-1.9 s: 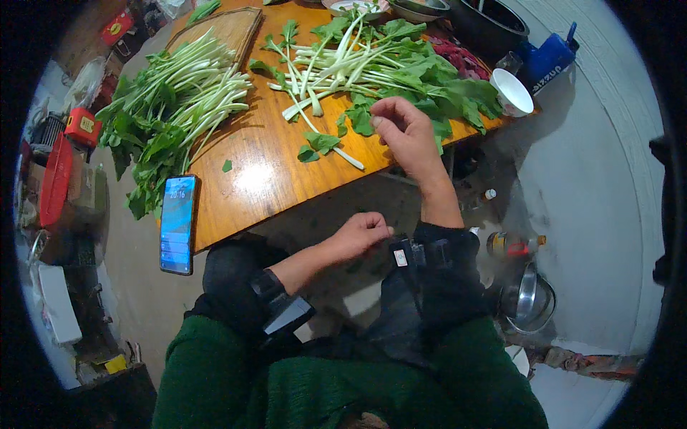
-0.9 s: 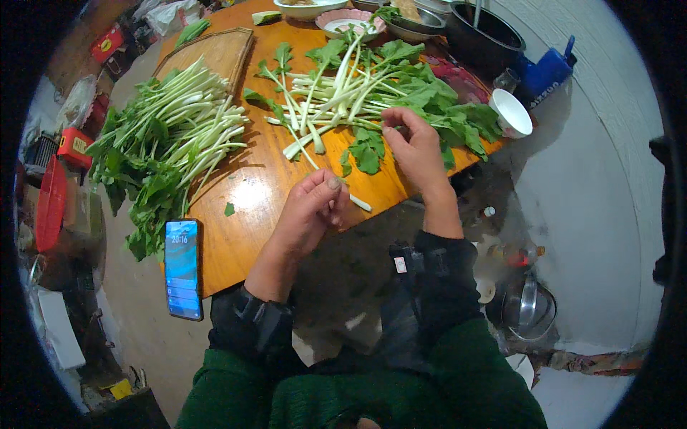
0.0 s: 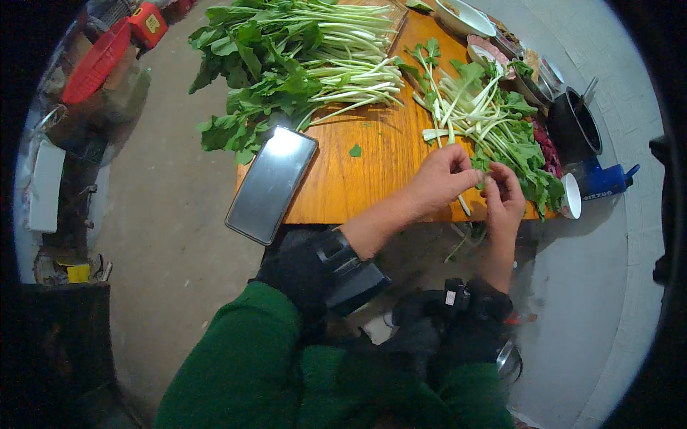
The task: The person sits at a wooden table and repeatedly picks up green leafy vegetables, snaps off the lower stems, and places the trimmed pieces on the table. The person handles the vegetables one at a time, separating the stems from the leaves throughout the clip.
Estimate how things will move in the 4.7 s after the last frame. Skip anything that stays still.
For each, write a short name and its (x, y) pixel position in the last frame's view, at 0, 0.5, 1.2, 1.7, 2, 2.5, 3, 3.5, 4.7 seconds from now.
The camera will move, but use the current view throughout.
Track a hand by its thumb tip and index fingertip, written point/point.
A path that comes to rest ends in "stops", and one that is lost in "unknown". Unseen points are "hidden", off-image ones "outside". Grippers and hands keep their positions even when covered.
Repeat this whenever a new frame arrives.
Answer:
smartphone: (272, 184) (272, 184) (272, 184) (267, 149) (246, 155) (466, 295) outside outside hidden
left hand: (481, 173)/(467, 174) (461, 147)/(458, 150) (477, 149)/(468, 145) (263, 170)/(245, 140) (261, 151)/(246, 126) (448, 251)/(448, 231) (440, 253)/(440, 249) (437, 212)/(436, 211) (442, 144)/(443, 147)
right hand: (489, 179)/(491, 165) (499, 146)/(500, 134) (499, 176)/(509, 151) (473, 275)/(477, 256) (459, 296)/(459, 276) (446, 311)/(448, 290) outside outside (480, 131)/(475, 114)

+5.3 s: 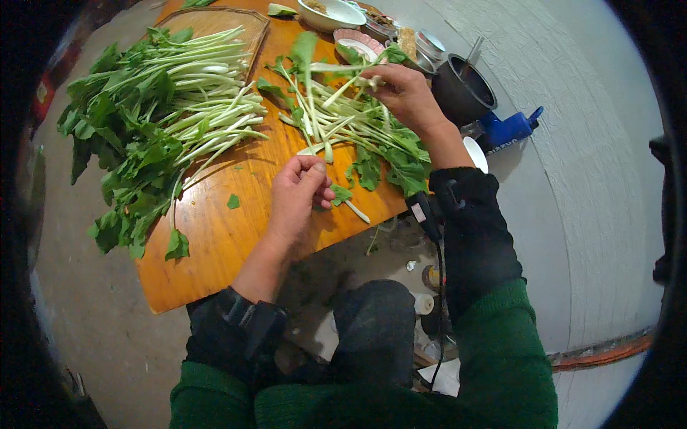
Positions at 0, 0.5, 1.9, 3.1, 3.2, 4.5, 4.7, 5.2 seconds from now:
bunch of leafy green stalks: hidden hidden (347, 219) (305, 188) (302, 188) (293, 203) (296, 201) (301, 203)
long curved leafy stalk: (349, 69) (317, 73) (337, 70) stops
left hand: (320, 164)/(323, 165) (322, 161)/(321, 156) (355, 195)/(363, 201) (282, 149)/(296, 136) (270, 143)/(286, 133) (274, 147)/(282, 167) (287, 153)/(299, 160) (299, 157)/(300, 168)
right hand: (375, 79)/(372, 68) (371, 37)/(369, 28) (367, 168)/(354, 163) (341, 204)/(326, 203) (339, 210)/(324, 209) (334, 163)/(340, 142) (336, 165)/(340, 143) (342, 160)/(341, 144)

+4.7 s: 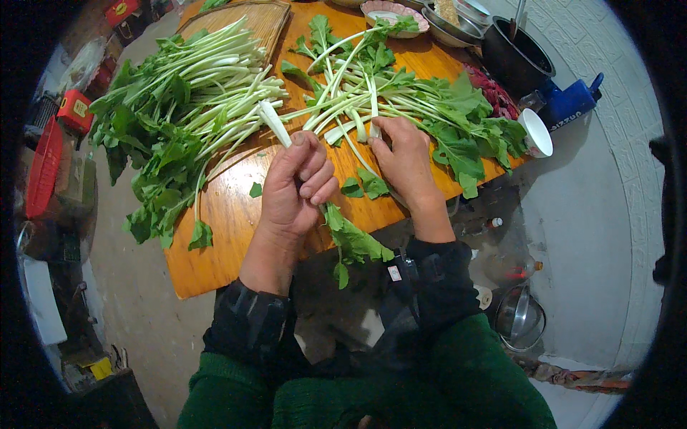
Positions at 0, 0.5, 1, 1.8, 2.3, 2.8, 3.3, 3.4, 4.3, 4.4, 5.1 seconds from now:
bunch of leafy green stalks: (313, 188) (318, 190) (319, 189) (319, 188) (335, 193) (345, 200) (297, 184) (297, 182) (301, 190) (304, 189) (317, 187)
leafy stalk with white stem: (372, 94) (375, 94) (399, 79) (415, 68) (398, 233) (376, 210) (335, 147) (338, 146) (293, 165) (294, 166) (309, 166)
leafy stalk with broad leaf: hidden hidden hidden hidden hidden hidden hidden hidden hidden (394, 108) (370, 116)
left hand: (299, 136)/(313, 142) (312, 138)/(316, 151) (317, 141)/(324, 148) (322, 142)/(335, 140) (352, 174)/(373, 176) (367, 184)/(376, 178) (276, 129)/(285, 129) (274, 130)/(284, 130) (279, 137)/(289, 140) (293, 138)/(297, 152) (315, 140)/(335, 130)
right hand: (374, 144)/(376, 120) (380, 139)/(378, 120) (427, 118)/(427, 106) (475, 115)/(478, 103) (489, 160)/(474, 152) (398, 131)/(381, 120) (411, 163)/(406, 165) (416, 154)/(413, 162) (382, 152)/(376, 140) (383, 139)/(374, 116) (373, 129)/(371, 115)

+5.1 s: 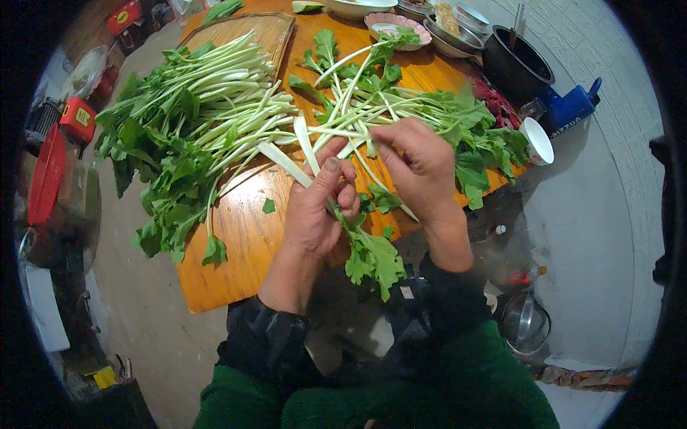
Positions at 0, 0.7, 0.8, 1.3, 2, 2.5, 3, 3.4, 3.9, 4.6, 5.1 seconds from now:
bunch of leafy green stalks: (331, 204) (342, 220) (348, 220) (354, 227) (309, 199) (306, 196) (294, 212) (314, 217) (329, 215) (347, 225) (351, 227)
leafy stalk with broad leaf: (381, 133) (349, 229) (349, 240) (355, 244) (391, 178) (392, 140) (301, 239) (316, 242) (333, 237) hidden hidden
slender leafy stalk: (386, 105) (386, 105) (386, 105) (386, 105) (386, 105) (386, 105) (386, 105) (398, 127) (444, 111) (397, 224) (373, 226)
left hand: (329, 158)/(347, 147) (347, 173)/(358, 202) (359, 182)/(371, 208) (369, 189)/(379, 200) (272, 148)/(284, 142) (265, 148)/(278, 146) (273, 148)/(281, 152) (311, 155)/(312, 176) (345, 170)/(353, 155) (374, 196)/(380, 188) (385, 203)/(381, 202)
right hand: (385, 146)/(382, 133) (401, 167)/(396, 153) (409, 154)/(403, 137) (413, 141)/(409, 154) (461, 171)/(427, 166) (490, 134)/(485, 138) (454, 235)/(444, 226) (414, 165)/(422, 161) (467, 134)/(466, 124) (405, 180)/(398, 197) (389, 154)/(390, 170)

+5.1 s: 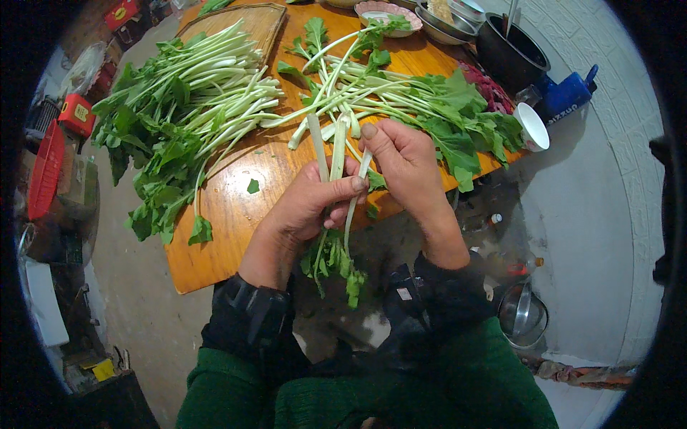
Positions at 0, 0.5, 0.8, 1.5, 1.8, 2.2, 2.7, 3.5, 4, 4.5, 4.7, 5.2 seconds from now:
bunch of leafy green stalks: (330, 204) (306, 191) (277, 179) (271, 178) (270, 177) (287, 181) (295, 178) (334, 197) (342, 202) (332, 200) (329, 194) (326, 195)
long curved leafy stalk: (348, 36) (348, 36) (348, 36) (348, 36) (348, 36) (348, 36) (348, 36) (368, 65) (385, 47) (465, 139) (397, 159) (356, 167)
slender leafy stalk: (353, 204) (356, 184) (335, 145) (327, 139) (281, 231) hidden hidden hidden hidden hidden hidden hidden
left hand: (363, 178)/(361, 179) (305, 135)/(315, 132) (243, 125)/(256, 117) (229, 129)/(238, 127) (232, 127)/(243, 129) (263, 127)/(265, 138) (282, 127)/(289, 141) (344, 156)/(353, 151) (357, 163)/(364, 157) (349, 158)/(355, 159) (359, 174)/(368, 156) (361, 181)/(364, 175)
right hand: (368, 131)/(371, 148) (386, 129)/(377, 147) (388, 178)/(373, 171) (473, 103)/(463, 119) (433, 182)/(423, 180) (395, 181)/(383, 170) (339, 87)/(324, 77) (343, 101)/(341, 80) (383, 42)/(379, 34) (511, 128)/(495, 116) (404, 172)/(400, 158) (378, 159)/(379, 121)

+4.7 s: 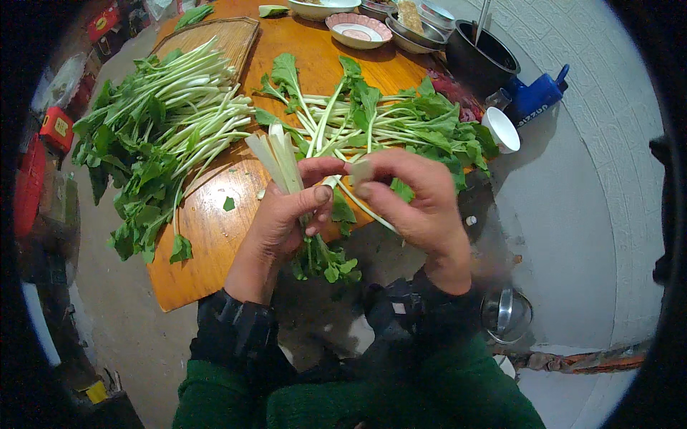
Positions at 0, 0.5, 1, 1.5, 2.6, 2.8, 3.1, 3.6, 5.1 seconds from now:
bunch of leafy green stalks: (301, 209) (297, 210) (286, 214) (254, 207) (263, 222) (258, 216) (266, 211) (277, 204) (303, 211)
long curved leafy stalk: (363, 174) (325, 183) (315, 201) (323, 162) (274, 232) (264, 241) hidden hidden hidden
thick leafy stalk: hidden hidden hidden hidden (338, 146) (338, 146) (333, 141) (327, 130) (305, 243)
left hand: (328, 189)/(337, 170) (330, 195)/(333, 190) (274, 183)/(291, 184) (184, 149)/(192, 139) (217, 154)/(240, 149) (221, 155)/(244, 151) (259, 152)/(261, 161) (289, 160)/(300, 167) (327, 184)/(338, 189)
right hand: (369, 185)/(365, 172) (344, 174)/(345, 138) (348, 182)/(333, 169) (428, 186)/(420, 182) (486, 160)/(487, 154) (392, 152)/(389, 144) (326, 160)/(317, 149) (337, 138)/(336, 127) (352, 153)/(348, 150)

